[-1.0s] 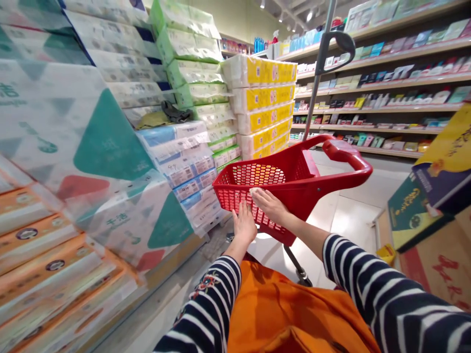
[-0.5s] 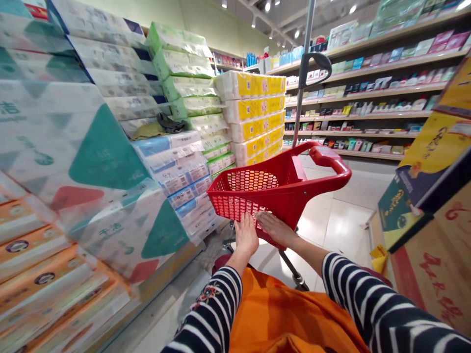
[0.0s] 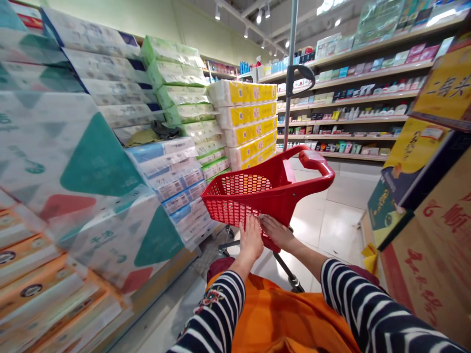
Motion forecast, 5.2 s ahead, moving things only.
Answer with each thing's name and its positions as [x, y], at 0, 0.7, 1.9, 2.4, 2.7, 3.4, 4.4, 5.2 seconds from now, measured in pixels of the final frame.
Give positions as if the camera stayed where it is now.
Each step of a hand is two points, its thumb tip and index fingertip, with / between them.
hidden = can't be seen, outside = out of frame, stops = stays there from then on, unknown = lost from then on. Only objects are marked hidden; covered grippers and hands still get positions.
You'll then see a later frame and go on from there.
white cleaning wipe: [261, 219] hidden [242, 210] [228, 201] [228, 214] hidden [282, 177] [302, 177]
left hand: [258, 235]/[256, 219] [267, 238]/[266, 219] [236, 230]/[232, 212] [225, 223]/[222, 207] [223, 230]/[220, 214] [219, 226]/[216, 211] [260, 210]/[258, 192] [271, 214]/[270, 194]
right hand: [267, 231]/[257, 223] [280, 232]/[269, 226] [250, 220]/[238, 214] [235, 212]/[224, 205] [232, 222]/[224, 217] [225, 223]/[217, 219] [284, 189]/[276, 180] [308, 189]/[297, 182]

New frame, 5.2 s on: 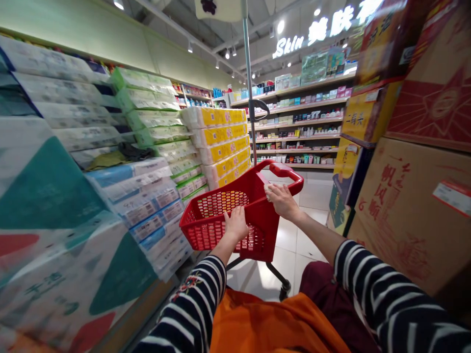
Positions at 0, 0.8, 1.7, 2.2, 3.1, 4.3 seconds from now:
red shopping cart: [235, 212] [242, 211] [245, 205] [242, 208] [244, 208] [249, 202]
white cleaning wipe: [268, 188] [263, 196] [240, 213] [253, 204] [255, 204] [237, 217]
left hand: [245, 225]/[244, 206] [243, 236]/[241, 215] [236, 242]/[234, 220] [235, 242]/[234, 221] [231, 241]/[230, 221] [230, 250]/[227, 228]
right hand: [273, 198]/[265, 193] [268, 202]/[261, 196] [241, 221]/[236, 216] [258, 209]/[253, 206] [256, 211]/[252, 209] [239, 225]/[234, 220]

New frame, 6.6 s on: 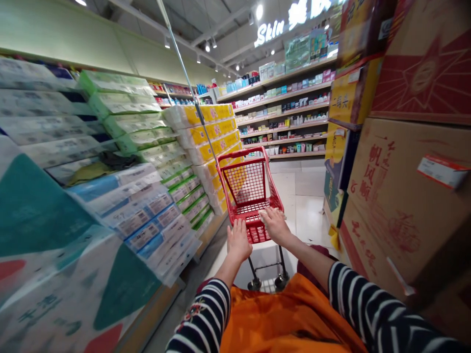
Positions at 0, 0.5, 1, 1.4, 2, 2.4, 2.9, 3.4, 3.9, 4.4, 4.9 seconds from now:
white cleaning wipe: [262, 214] [266, 212] [258, 216] [239, 222] [245, 221] [245, 220] [243, 220] [251, 216] [256, 214] [237, 227] [253, 216]
left hand: [247, 244]/[243, 221] [242, 246]/[237, 223] [240, 246]/[237, 224] [233, 240]/[227, 219] [235, 243]/[237, 223] [233, 245]/[234, 225] [235, 246]/[234, 225] [235, 245]/[231, 224] [243, 239]/[236, 220] [240, 224]/[246, 225] [231, 244]/[228, 225]
right hand: [268, 224]/[260, 213] [273, 218]/[268, 208] [263, 222]/[256, 214] [241, 228]/[236, 220] [249, 231]/[245, 218] [249, 226]/[242, 219] [245, 229]/[239, 220] [254, 223]/[249, 214] [261, 215]/[255, 207] [244, 241]/[233, 232] [256, 223]/[249, 215]

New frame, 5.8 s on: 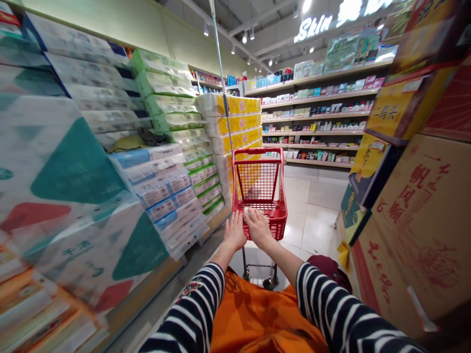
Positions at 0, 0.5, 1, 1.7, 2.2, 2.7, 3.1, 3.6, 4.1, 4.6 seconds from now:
white cleaning wipe: [247, 213] [246, 214] [271, 209] [265, 209] [274, 209] [265, 209] [247, 213] [261, 202] [240, 212] [230, 220]
left hand: [243, 233]/[240, 214] [240, 234]/[238, 214] [240, 234]/[238, 214] [244, 234]/[244, 215] [247, 236]/[246, 216] [242, 233]/[244, 214] [244, 232]/[244, 215] [245, 221]/[241, 207] [246, 218]/[248, 218] [227, 225]/[233, 225]
right hand: [248, 223]/[243, 215] [248, 223]/[243, 215] [274, 219]/[268, 210] [267, 220]/[261, 211] [278, 219]/[270, 209] [268, 219]/[260, 209] [252, 222]/[245, 215] [265, 212]/[259, 201] [247, 224]/[238, 213] [240, 234]/[229, 229]

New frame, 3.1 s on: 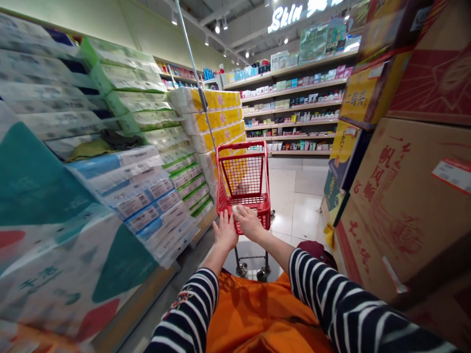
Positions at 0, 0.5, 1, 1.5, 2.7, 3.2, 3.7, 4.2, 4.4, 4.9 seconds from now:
red shopping cart: [244, 191] [244, 191] [243, 192] [243, 194] [243, 192] [244, 190] [244, 190] [245, 193] [247, 194] [255, 195]
white cleaning wipe: [235, 210] [248, 198] [228, 211] [218, 219] [248, 223] [257, 227] [260, 224] [257, 209] [252, 211] [286, 206]
left hand: [234, 230]/[232, 213] [234, 219]/[229, 205] [234, 216]/[237, 215] [216, 225]/[222, 224] [239, 249]/[240, 230] [249, 243]/[251, 224] [240, 234]/[241, 215] [232, 231]/[232, 213] [237, 231]/[237, 215] [276, 236]/[274, 221]
right hand: [241, 218]/[234, 213] [252, 207]/[246, 197] [236, 222]/[225, 212] [229, 232]/[218, 229] [257, 237]/[245, 231] [262, 240]/[253, 232] [268, 236]/[257, 228] [260, 218]/[252, 205] [255, 220]/[247, 211] [293, 213]/[282, 206]

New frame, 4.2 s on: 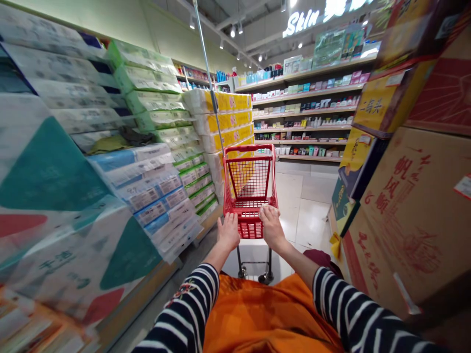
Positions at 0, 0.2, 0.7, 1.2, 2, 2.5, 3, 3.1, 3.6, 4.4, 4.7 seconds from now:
red shopping cart: [251, 195] [253, 196] [261, 197] [259, 198] [250, 197] [244, 199] [243, 198] [243, 198] [238, 199] stops
white cleaning wipe: [262, 212] [257, 213] [292, 211] [296, 210] [292, 208] [288, 203] [286, 202] [287, 203] [262, 201] [257, 192] [270, 203]
left hand: [237, 231]/[237, 214] [241, 232]/[242, 216] [280, 240]/[279, 225] [275, 225]/[276, 222] [254, 220]/[255, 204] [246, 220]/[248, 202] [247, 222]/[248, 203] [246, 221]/[246, 202] [243, 218]/[244, 200] stops
right hand: [265, 221]/[258, 207] [260, 223]/[252, 213] [299, 219]/[288, 211] [303, 219]/[290, 210] [298, 217]/[287, 208] [291, 211]/[286, 200] [291, 214]/[285, 201] [291, 214]/[286, 201] [265, 206]/[261, 198] [260, 200]/[257, 190] [271, 203]/[269, 202]

